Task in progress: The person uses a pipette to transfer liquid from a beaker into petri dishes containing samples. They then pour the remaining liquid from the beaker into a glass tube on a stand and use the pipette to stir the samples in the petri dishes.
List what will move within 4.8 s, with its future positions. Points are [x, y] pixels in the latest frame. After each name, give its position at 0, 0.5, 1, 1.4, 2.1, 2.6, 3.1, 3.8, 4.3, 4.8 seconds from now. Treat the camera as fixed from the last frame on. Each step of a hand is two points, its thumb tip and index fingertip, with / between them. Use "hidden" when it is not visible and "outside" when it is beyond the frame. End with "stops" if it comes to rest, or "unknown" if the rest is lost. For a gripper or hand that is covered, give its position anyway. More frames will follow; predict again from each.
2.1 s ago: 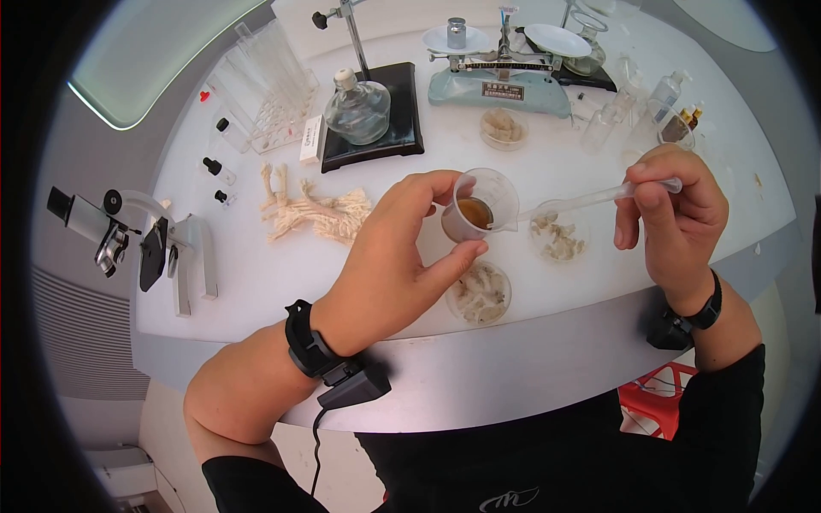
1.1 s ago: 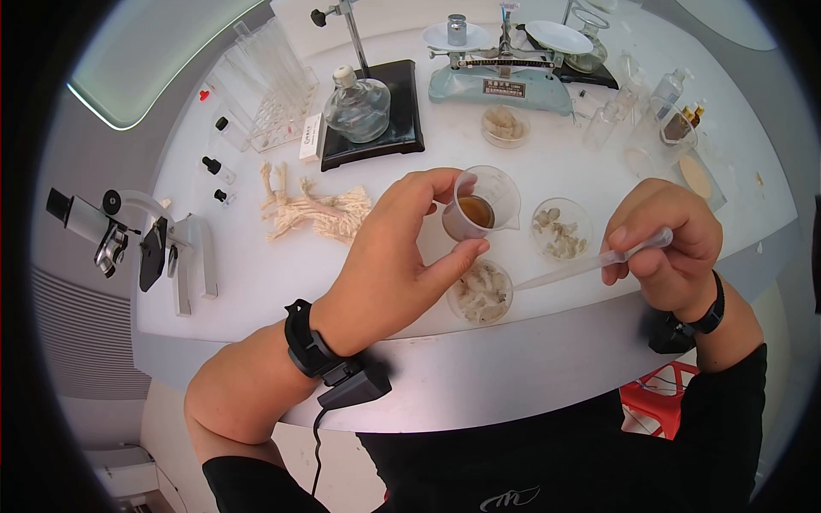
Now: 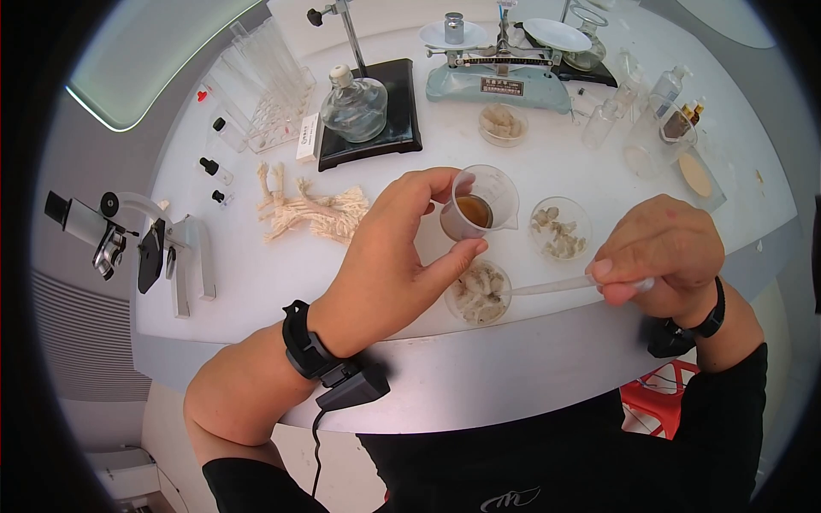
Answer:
right hand: [585, 304]/[596, 276] [587, 300]/[599, 267] [591, 302]/[600, 261] [592, 297]/[595, 245] [603, 285]/[595, 242] [632, 298]/[597, 245] unknown

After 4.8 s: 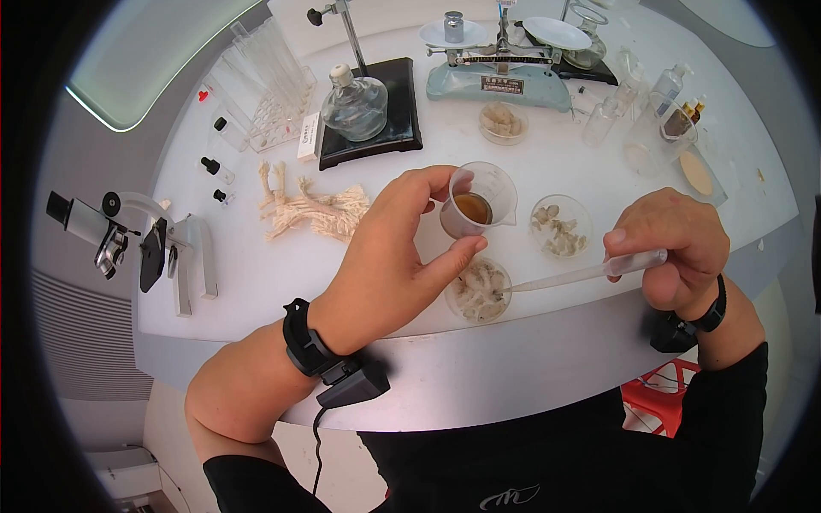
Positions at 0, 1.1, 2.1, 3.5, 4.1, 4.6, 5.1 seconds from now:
clear plastic pipette: [586, 273] [605, 240] [607, 211] [593, 266] [577, 287] [574, 307] [575, 309]
right hand: [637, 321]/[603, 241] [655, 260]/[629, 202] [689, 194]/[656, 163] [616, 272]/[616, 238] [594, 300]/[601, 270] [588, 333]/[597, 307] [588, 337]/[597, 309]

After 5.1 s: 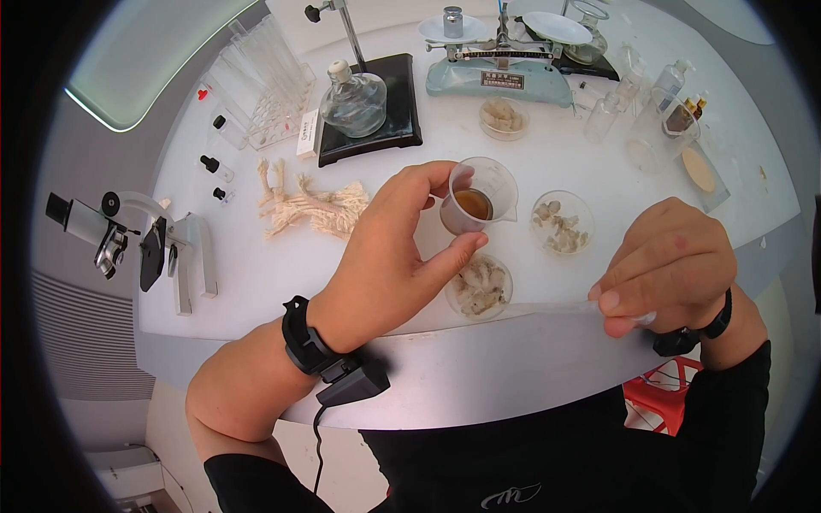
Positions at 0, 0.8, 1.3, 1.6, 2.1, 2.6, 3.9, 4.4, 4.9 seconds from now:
clear plastic pipette: [577, 307] [579, 309] [580, 309] [581, 309] [584, 311] [606, 293] [605, 276] [578, 274] [594, 269]
right hand: [591, 335]/[599, 307] [592, 337]/[601, 309] [591, 334]/[603, 304] [593, 335]/[603, 301] [595, 345]/[605, 300] [619, 339]/[625, 277] [642, 299]/[632, 240] [597, 296]/[606, 263] [609, 297]/[618, 258]

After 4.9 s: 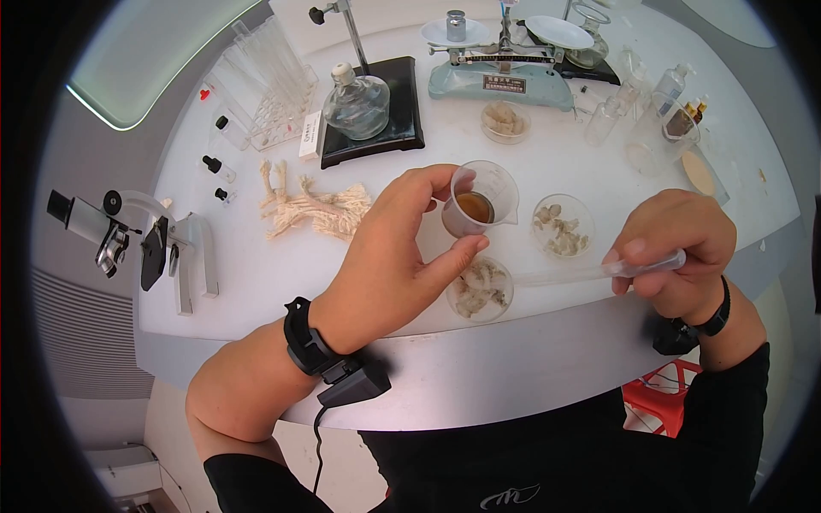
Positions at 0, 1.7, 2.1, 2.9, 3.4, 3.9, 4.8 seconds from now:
clear plastic pipette: [594, 272] [561, 296] [562, 295] [563, 294] [564, 294] [567, 293] [571, 288]
right hand: [609, 300]/[617, 262] [581, 320]/[586, 295] [582, 318]/[590, 289] [583, 315]/[598, 285] [582, 316]/[600, 282] [582, 315]/[596, 279] [586, 317]/[595, 271]

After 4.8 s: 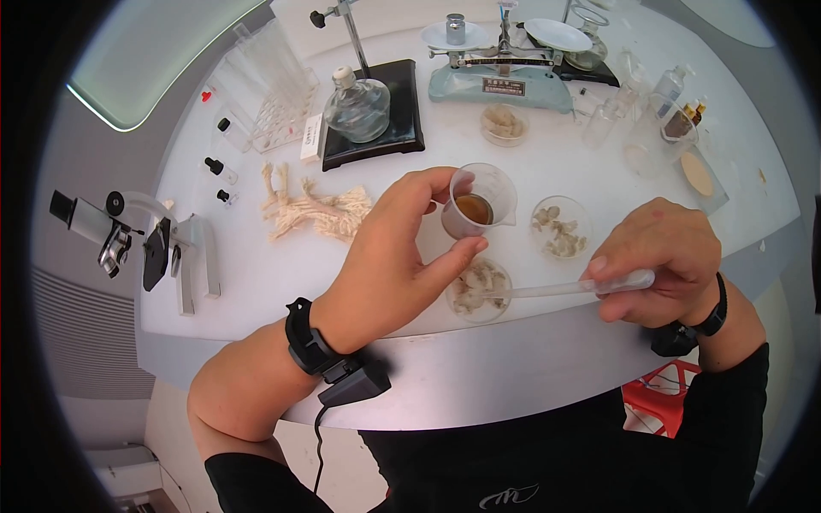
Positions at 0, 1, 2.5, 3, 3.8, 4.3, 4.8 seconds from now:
clear plastic pipette: [568, 289] [584, 198] [578, 284] [588, 286] [574, 293] stops
right hand: [583, 318]/[592, 272] [640, 189]/[628, 176] [590, 298]/[595, 271] [597, 303]/[602, 271] [584, 317]/[589, 286] [588, 318]/[601, 283] [588, 324]/[599, 280]

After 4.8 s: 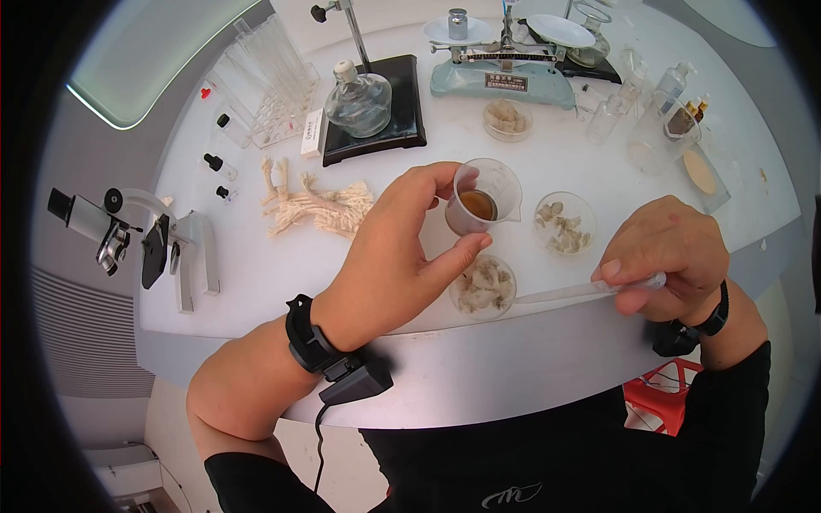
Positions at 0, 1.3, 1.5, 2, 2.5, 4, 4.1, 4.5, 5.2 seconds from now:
clear plastic pipette: [585, 289] [592, 288] [623, 232] [595, 212] [619, 198] [586, 276] [591, 274] [587, 271] [576, 280]
right hand: [594, 320]/[605, 275] [609, 327]/[613, 266] [702, 245]/[666, 181] [638, 218]/[634, 190] [670, 211]/[657, 179] [603, 293]/[605, 264] [603, 294]/[603, 264] [598, 286]/[600, 261] [599, 298]/[600, 270]

